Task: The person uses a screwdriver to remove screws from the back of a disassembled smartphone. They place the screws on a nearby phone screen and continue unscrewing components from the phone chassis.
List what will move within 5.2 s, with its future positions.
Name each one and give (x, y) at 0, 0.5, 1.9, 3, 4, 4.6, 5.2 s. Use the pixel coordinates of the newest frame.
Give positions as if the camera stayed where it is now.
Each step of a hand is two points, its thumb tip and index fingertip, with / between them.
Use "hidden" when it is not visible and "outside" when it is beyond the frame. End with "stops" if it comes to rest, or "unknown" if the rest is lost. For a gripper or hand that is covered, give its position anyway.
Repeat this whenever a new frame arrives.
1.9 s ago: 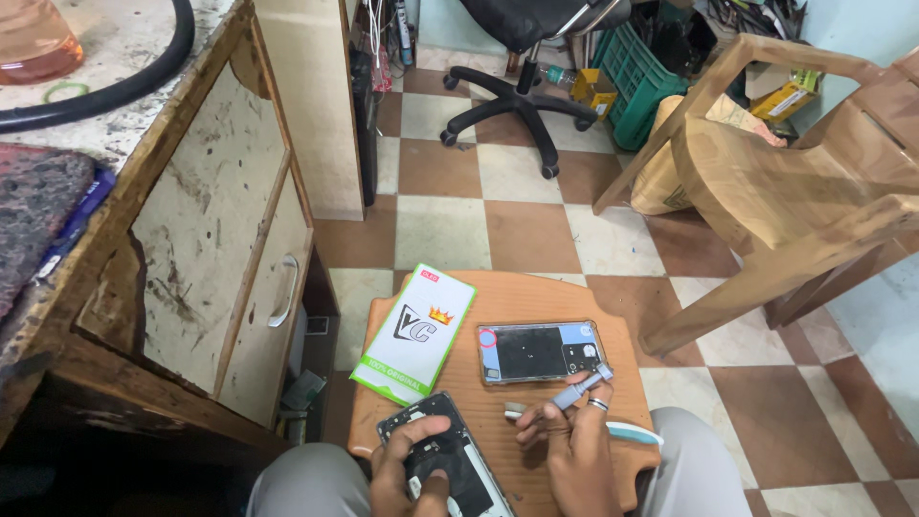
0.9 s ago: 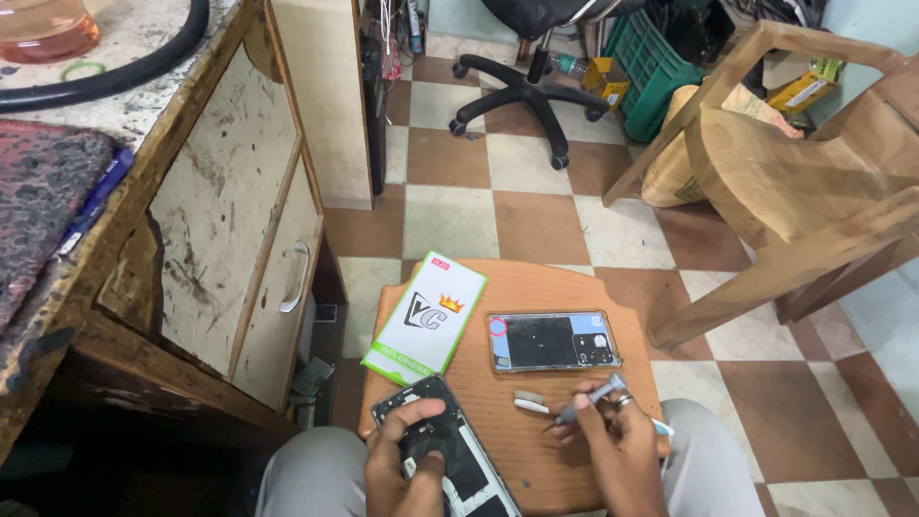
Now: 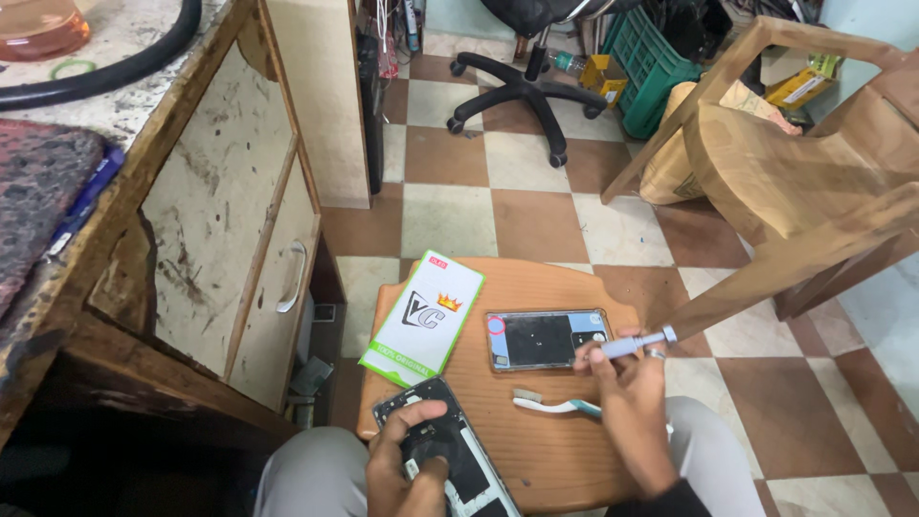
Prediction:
grey precision screwdriver: (625, 346) (620, 313) (570, 407) (539, 401) (540, 404) (536, 406) (532, 415)
opened black smartphone chassis: (447, 454) (448, 452) (480, 459) (485, 464) (487, 469) (489, 470) (483, 475)
left hand: (435, 465)/(436, 411) (436, 465)/(436, 410) (471, 445)/(423, 377) (486, 446)/(457, 381) (456, 417)/(469, 414) (457, 420)/(473, 410) (451, 408)/(475, 437)
right hand: (595, 351)/(619, 333) (593, 319)/(611, 305) (543, 408)/(603, 377) (510, 401)/(572, 369) (510, 406)/(576, 375) (508, 411)/(571, 379) (502, 418)/(569, 388)

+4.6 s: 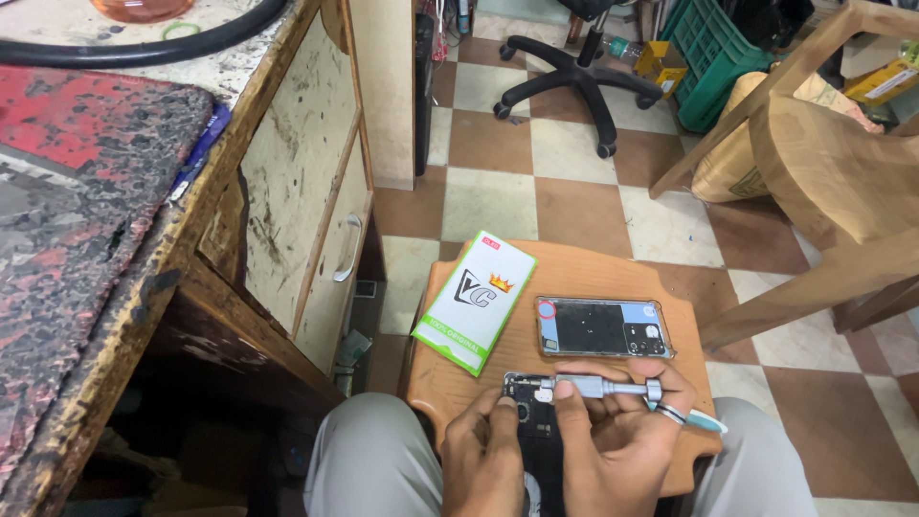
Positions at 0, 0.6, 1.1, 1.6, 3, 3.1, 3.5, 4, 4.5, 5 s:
grey precision screwdriver: (595, 386) (588, 395) (588, 392) (600, 388) (579, 384) (574, 384) (577, 395) (581, 394) (586, 398) (625, 418)
opened black smartphone chassis: (537, 447) (532, 451) (533, 452) (536, 452) (539, 448) (538, 448) (543, 450) (542, 454) (546, 457) (581, 470)
left hand: (508, 395)/(522, 389) (503, 383)/(524, 414) (501, 392)/(524, 400) (504, 392)/(534, 398) (506, 400)/(525, 392) (505, 405)/(521, 386) (508, 416)/(526, 389) (509, 415)/(524, 386) (512, 418)/(518, 398) (543, 452)/(540, 429)
right hand: (565, 389)/(633, 363) (558, 396)/(629, 372) (560, 392)/(627, 368) (568, 390)/(641, 361) (561, 385)/(581, 360) (571, 393)/(580, 356) (557, 396)/(575, 364) (564, 389)/(575, 356) (568, 403)/(576, 374) (627, 431)/(629, 398)

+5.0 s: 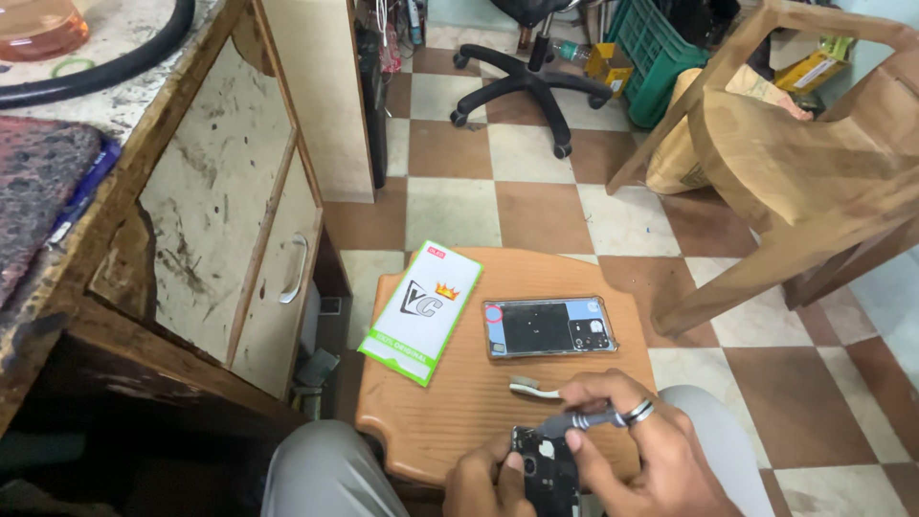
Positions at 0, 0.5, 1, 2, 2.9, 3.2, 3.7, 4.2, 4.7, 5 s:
grey precision screwdriver: (574, 421) (596, 413) (603, 442) (593, 318) (586, 370) (580, 378) (576, 383) (583, 386) (583, 386) (585, 395)
opened black smartphone chassis: (549, 475) (556, 471) (550, 480) (485, 443) (517, 445) (517, 447) (518, 444) (510, 447) stops
left hand: (510, 460)/(507, 437) (515, 458)/(512, 450) (526, 474)/(511, 471) (427, 426)/(459, 423) (511, 450)/(496, 392) (521, 442)/(518, 419) (515, 431)/(517, 421) (527, 442)/(520, 428) stops
right hand: (577, 434)/(577, 401) (569, 422)/(584, 404) (586, 455)/(620, 447) (594, 323)/(609, 320) (575, 365)/(611, 362) (565, 377)/(607, 369) (562, 385)/(602, 375) (565, 399)/(600, 373) (566, 402)/(599, 375) (566, 417)/(598, 386)

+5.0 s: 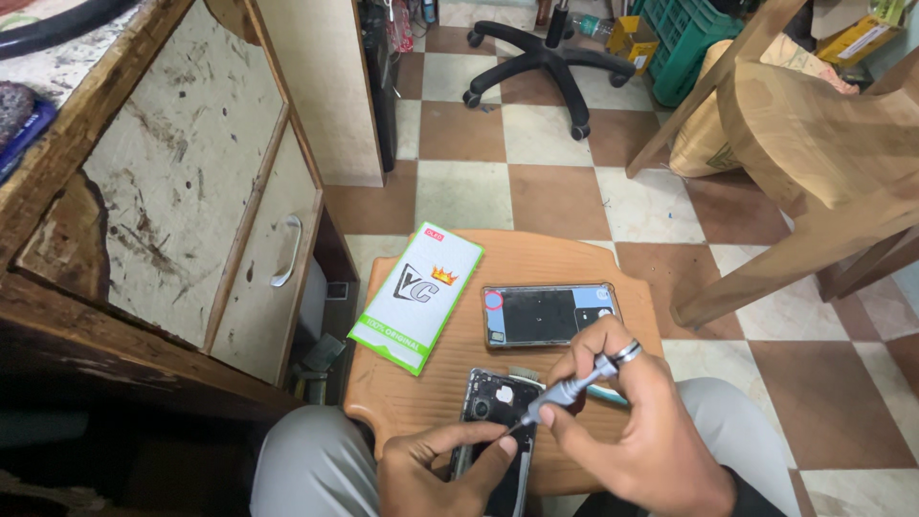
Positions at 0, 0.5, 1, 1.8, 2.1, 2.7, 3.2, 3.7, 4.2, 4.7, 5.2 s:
grey precision screwdriver: (570, 389) (578, 366) (569, 366) (589, 390) (583, 392) (568, 387) (573, 390) (573, 395) (594, 306) (587, 314) (600, 308)
opened black smartphone chassis: (494, 444) (494, 448) (501, 449) (523, 458) (523, 459) (518, 459) (515, 456) (516, 455) (507, 450) (507, 454) (499, 453)
left hand: (511, 441)/(501, 425) (499, 461)/(501, 424) (505, 467)/(507, 431) (519, 487)/(500, 492) (517, 490)/(497, 486) (512, 490)/(480, 462) (512, 486)/(473, 469) (512, 487)/(476, 469) (510, 474)/(492, 421) (511, 466)/(494, 422) (491, 460)/(481, 397)
right hand: (549, 413)/(584, 380) (561, 383)/(599, 359) (549, 384)/(590, 358) (551, 399)/(570, 368) (561, 410)/(579, 360) (567, 409)/(549, 349) (571, 412)/(552, 346) (542, 403)/(555, 392) (598, 311)/(613, 303) (589, 321)/(605, 315) (590, 315)/(630, 305)

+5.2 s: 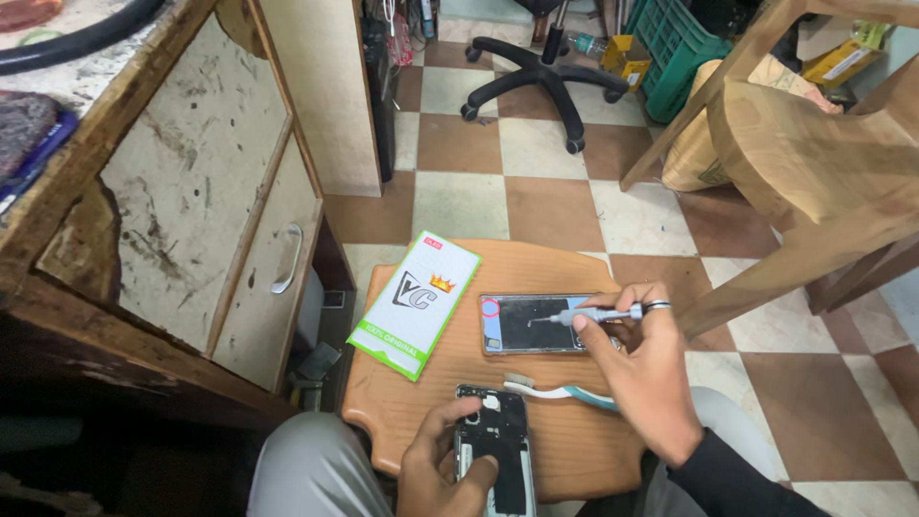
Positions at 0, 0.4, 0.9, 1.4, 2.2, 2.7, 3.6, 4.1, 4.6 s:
grey precision screwdriver: (590, 314) (633, 303) (628, 294) (613, 294) (615, 296) (591, 363) (595, 372) (610, 383) (605, 388)
left hand: (486, 462)/(476, 401) (482, 469)/(463, 387) (479, 478)/(472, 391) (477, 476)/(471, 392) (497, 462)/(456, 396) (496, 440)/(495, 414) (498, 426)/(496, 388) (501, 432)/(497, 388) (501, 427)/(502, 395)
right hand: (581, 321)/(618, 312) (623, 307)/(623, 296) (604, 302)/(608, 291) (592, 302)/(599, 291) (606, 299)/(604, 285) (572, 388)/(609, 318) (568, 394)/(627, 341) (587, 404)/(654, 352) (583, 408)/(650, 362)

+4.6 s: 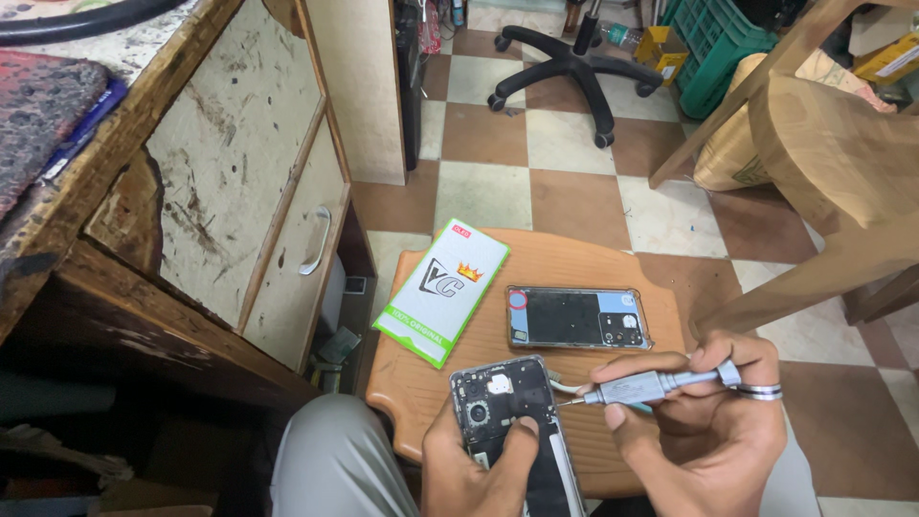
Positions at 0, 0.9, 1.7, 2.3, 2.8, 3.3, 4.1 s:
grey precision screwdriver: (642, 386) (633, 395) (630, 397) (624, 404) (613, 421) (588, 423) (592, 415)
left hand: (527, 421)/(529, 388) (518, 418)/(514, 375) (519, 418)/(512, 376) (516, 416)/(509, 376) (523, 430)/(513, 381) (517, 437)/(501, 388) (511, 439)/(503, 392)
right hand: (617, 406)/(694, 362) (614, 423)/(686, 382) (615, 418)/(686, 384) (604, 421)/(675, 390) (581, 426)/(627, 414) (575, 445)/(563, 379) (583, 434)/(578, 392)

